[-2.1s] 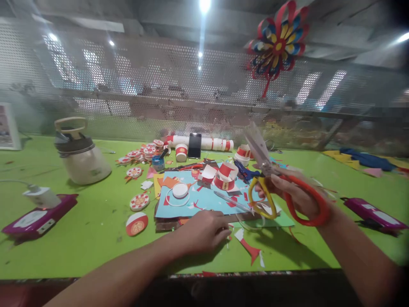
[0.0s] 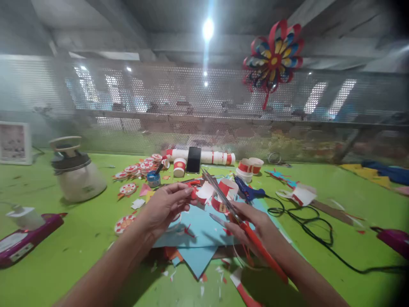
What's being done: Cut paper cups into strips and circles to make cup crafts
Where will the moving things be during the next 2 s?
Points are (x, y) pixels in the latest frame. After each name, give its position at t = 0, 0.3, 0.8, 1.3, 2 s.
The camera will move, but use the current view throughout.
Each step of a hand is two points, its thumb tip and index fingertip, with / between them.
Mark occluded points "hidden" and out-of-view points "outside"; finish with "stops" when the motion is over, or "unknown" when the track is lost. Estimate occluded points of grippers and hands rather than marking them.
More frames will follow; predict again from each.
large scissors with red and yellow handles: (238, 218) (230, 221) (224, 232) (228, 223) (239, 208)
small red and white paper cup piece: (194, 195) (187, 195) (174, 188) (179, 189) (219, 225)
left hand: (194, 191)/(191, 192) (184, 188)/(184, 191) (176, 184)/(174, 186) (181, 187)/(182, 193) (221, 233)/(228, 234)
right hand: (226, 223)/(223, 210) (224, 232)/(222, 220) (220, 249)/(216, 239) (221, 236)/(216, 223) (226, 231)/(225, 215)

